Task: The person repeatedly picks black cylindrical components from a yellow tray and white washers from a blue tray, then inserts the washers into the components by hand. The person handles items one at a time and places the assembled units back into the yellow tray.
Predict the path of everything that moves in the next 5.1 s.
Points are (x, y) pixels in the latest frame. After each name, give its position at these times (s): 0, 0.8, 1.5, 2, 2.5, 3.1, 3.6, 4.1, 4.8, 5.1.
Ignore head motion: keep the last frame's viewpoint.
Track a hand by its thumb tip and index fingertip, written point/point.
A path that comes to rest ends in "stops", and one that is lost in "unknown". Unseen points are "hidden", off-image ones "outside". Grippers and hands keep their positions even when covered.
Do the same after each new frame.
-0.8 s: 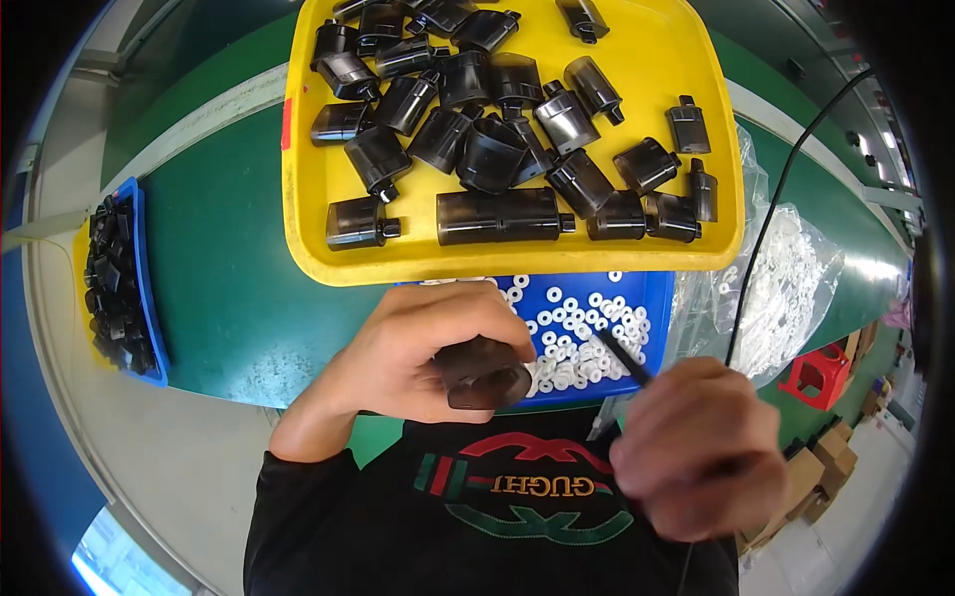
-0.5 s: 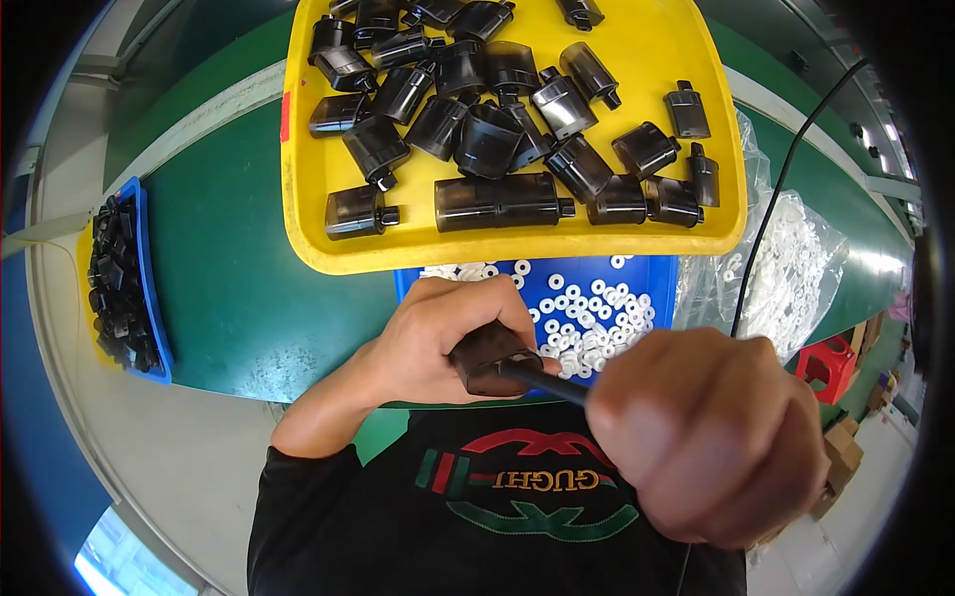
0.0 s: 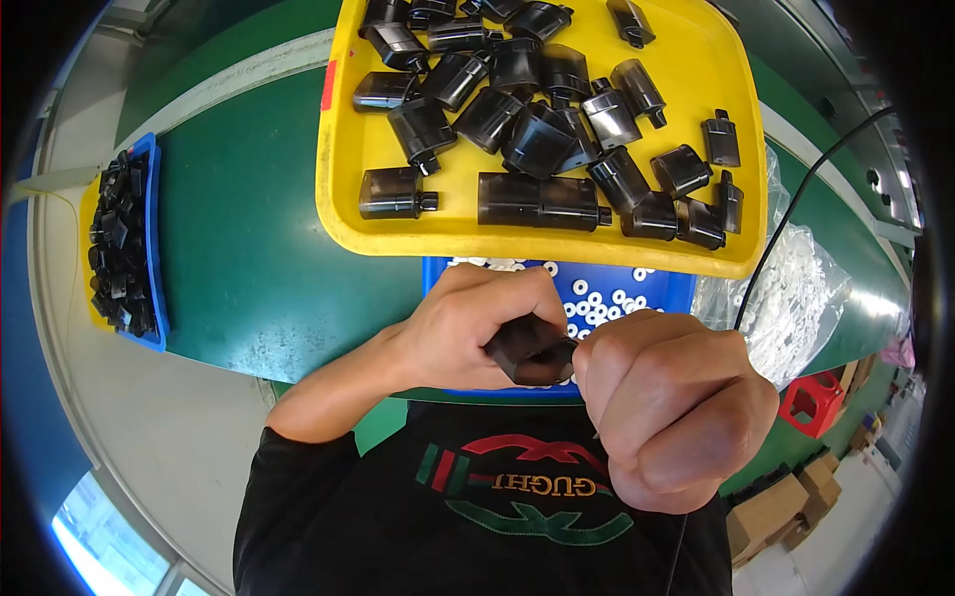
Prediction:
black translucent plastic component: (530, 350) (520, 336) (512, 341) (489, 319) outside outside outside stops
black translucent plastic component: (394, 194) (394, 194) (394, 194) (394, 194) (394, 194) (394, 194) (405, 186) (384, 198) (431, 336) (419, 273)
thin black rod tool: (566, 352) (551, 347) (666, 321) (696, 313) (635, 304) (632, 297) (657, 312) (679, 305) (676, 305) (672, 300)
left hand: (559, 367)/(545, 331) (552, 351)/(552, 317) (545, 342)/(542, 314) (510, 289)/(502, 285) outside outside (416, 214)/(406, 156) (417, 214)/(400, 158) (328, 372)/(475, 298) (318, 230)/(447, 232)
right hand: (579, 452)/(642, 471) (577, 492)/(654, 480) (589, 485)/(644, 468) (595, 342)/(601, 333) (545, 307)/(551, 295) (543, 298)/(553, 292) (561, 301)/(565, 296) (569, 280)/(574, 273) (567, 283)/(574, 275) (564, 286)/(568, 280)

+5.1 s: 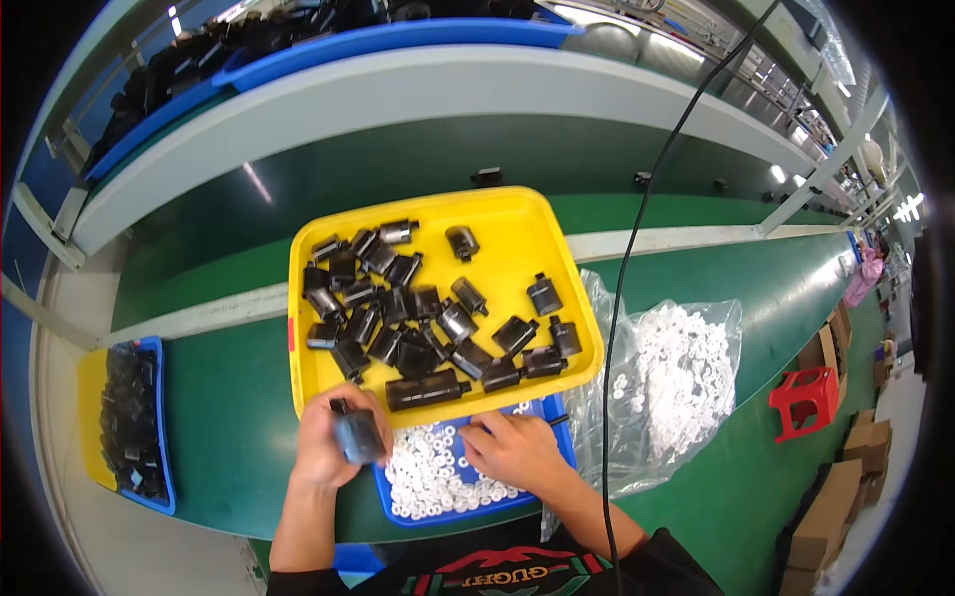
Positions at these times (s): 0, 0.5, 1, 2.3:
black translucent plastic component: (355, 434) (422, 439) (438, 441) (448, 483)
thin black rod tool: (558, 420) (537, 463) (497, 478) (502, 504)
small white washer: hidden (491, 459) (431, 443) (451, 480)
left hand: (305, 414)/(371, 416) (425, 464)/(423, 424) (432, 464)/(433, 419) (308, 437)/(351, 439)
right hand: (474, 441)/(473, 435) (488, 465)/(489, 449) (448, 473)/(451, 447) (452, 501)/(457, 459)

